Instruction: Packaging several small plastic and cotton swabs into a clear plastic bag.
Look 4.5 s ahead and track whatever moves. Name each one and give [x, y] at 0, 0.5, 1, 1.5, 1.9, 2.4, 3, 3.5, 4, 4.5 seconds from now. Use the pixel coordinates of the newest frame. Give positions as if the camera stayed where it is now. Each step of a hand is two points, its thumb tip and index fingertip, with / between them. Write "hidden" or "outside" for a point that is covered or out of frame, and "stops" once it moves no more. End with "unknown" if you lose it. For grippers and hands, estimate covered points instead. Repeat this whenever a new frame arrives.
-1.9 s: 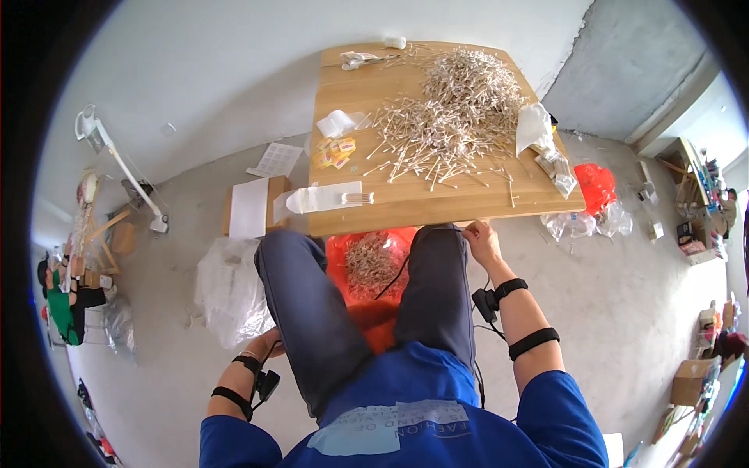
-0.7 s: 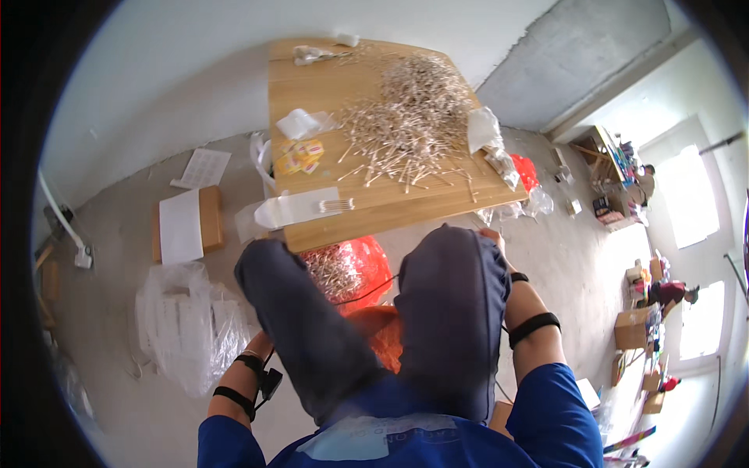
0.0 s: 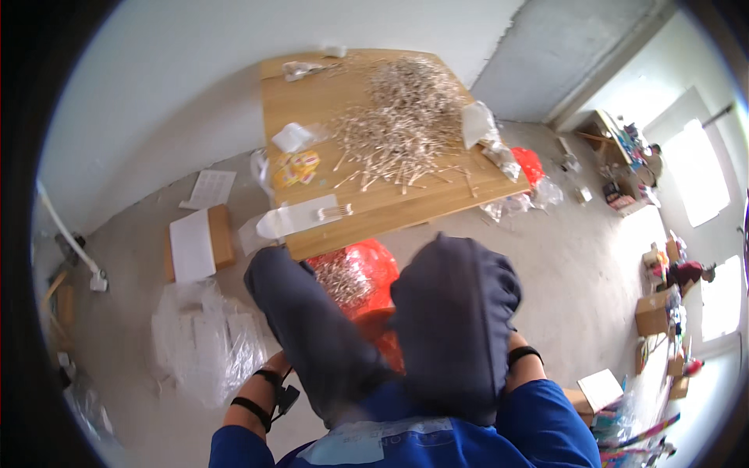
left hand: [306, 342]/[309, 335] [285, 348]/[289, 344] [259, 376]/[261, 372] [275, 402]/[276, 396] [279, 399]/[283, 396] [231, 439]/[238, 440] outside [161, 311]/[159, 310] [278, 122]/[276, 115] [312, 198]/[311, 192]

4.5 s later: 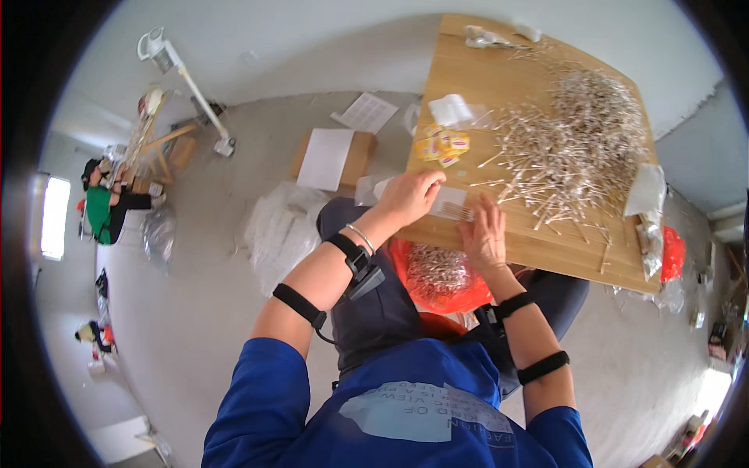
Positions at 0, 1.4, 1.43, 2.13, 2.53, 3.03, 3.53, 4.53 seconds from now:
left hand: [436, 185]/[438, 179] [453, 228]/[455, 209] [453, 228]/[454, 208] [452, 226]/[453, 199] [453, 225]/[453, 203] [453, 224]/[442, 190] [454, 224]/[446, 190] [454, 225]/[451, 195]
right hand: [464, 224]/[474, 199] [491, 196]/[494, 185] [488, 196]/[491, 186] [499, 221]/[500, 202] [493, 201]/[496, 194] [487, 207]/[490, 200] [487, 209]/[486, 194] [472, 193]/[472, 189]

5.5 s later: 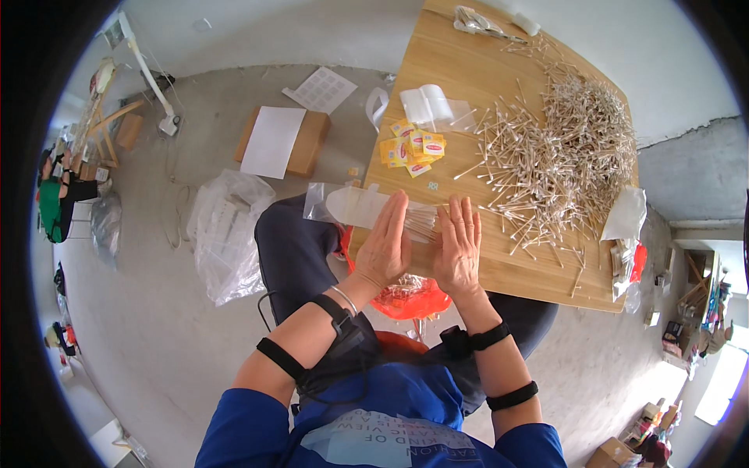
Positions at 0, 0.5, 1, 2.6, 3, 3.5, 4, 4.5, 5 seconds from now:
small bunch of cotton swabs: [423, 222] [413, 220] [418, 221] [411, 221] [412, 220] [419, 221] [411, 217] [410, 219] [397, 218]
small clear plastic bag: [320, 202] [320, 202] [320, 202] [320, 202] [320, 202] [320, 202] [320, 202] [320, 202] [338, 204]
right hand: [441, 235]/[448, 202] [414, 234]/[435, 194] [436, 223]/[438, 217] [409, 263]/[424, 219] [424, 233]/[436, 192] [439, 220]/[447, 191] [423, 213]/[422, 190] [421, 213]/[420, 195] [419, 213]/[419, 196]

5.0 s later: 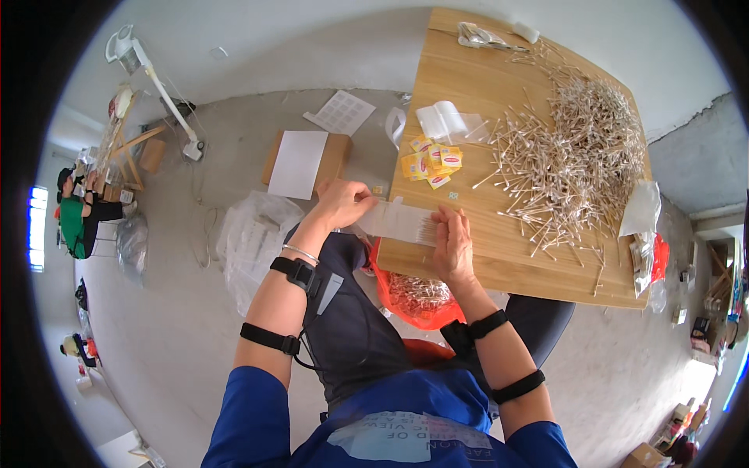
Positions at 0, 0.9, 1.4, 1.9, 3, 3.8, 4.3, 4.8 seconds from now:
small bunch of cotton swabs: [421, 228] [422, 227] [422, 228] [419, 227] [439, 233] [442, 237] stops
small clear plastic bag: [365, 218] [370, 216] [372, 219] [371, 217] [350, 214] stops
left hand: [374, 202]/[366, 204] [384, 199]/[377, 203] [384, 209]/[376, 211] [374, 233]/[372, 214] [435, 248]/[436, 221] [438, 249]/[438, 226] stops
right hand: [442, 223]/[441, 206] [441, 224]/[442, 208] [441, 224]/[441, 209] [438, 224]/[438, 208] [513, 230]/[525, 217] [497, 208]/[499, 202] [477, 239]/[482, 238] [495, 213]/[498, 210]

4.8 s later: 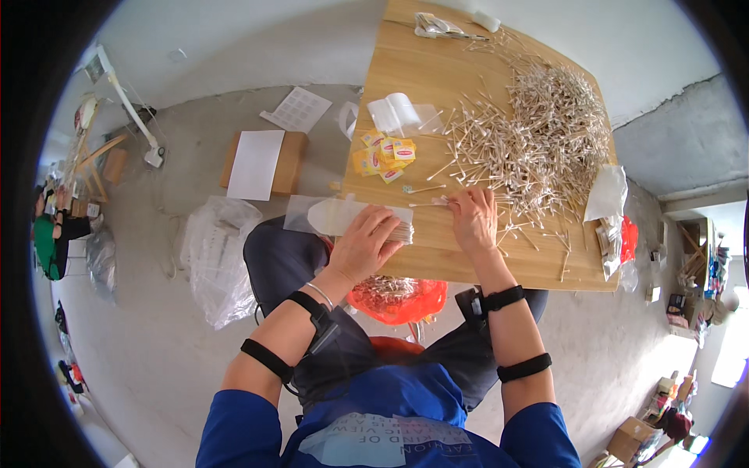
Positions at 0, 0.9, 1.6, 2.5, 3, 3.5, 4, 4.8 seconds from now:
small bunch of cotton swabs: [401, 232] [399, 231] [390, 228] [384, 230] [379, 230] stops
left hand: [397, 244]/[397, 220] [399, 245]/[389, 205] [383, 233]/[370, 193] [361, 216]/[361, 190] [360, 214]/[365, 187] [359, 213]/[372, 190] stops
right hand: [452, 204]/[454, 200] [418, 205]/[423, 195] [408, 222]/[403, 203] [390, 234]/[404, 196] [373, 253]/[393, 210] [368, 248]/[389, 210] [400, 219]/[404, 192] [375, 246]/[397, 207]

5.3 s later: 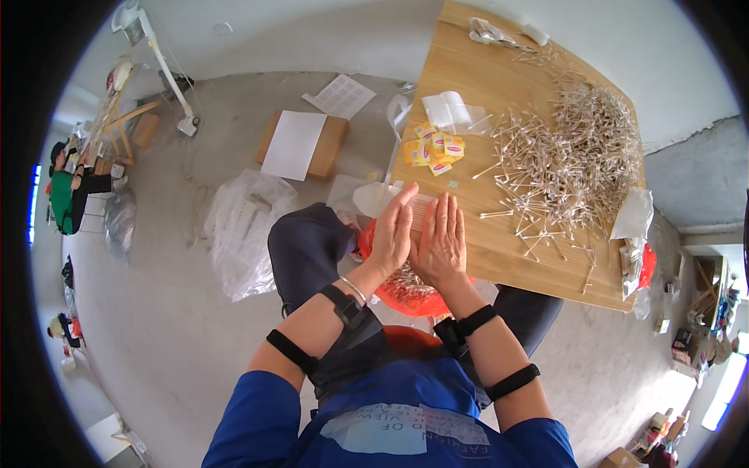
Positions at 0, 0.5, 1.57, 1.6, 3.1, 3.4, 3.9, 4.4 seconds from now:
left hand: [407, 205]/[415, 189] [424, 262]/[416, 227] [434, 260]/[418, 215] [435, 260]/[418, 215] [438, 241]/[422, 202] [433, 233]/[423, 203] [413, 224]/[422, 194] [418, 224]/[426, 199]

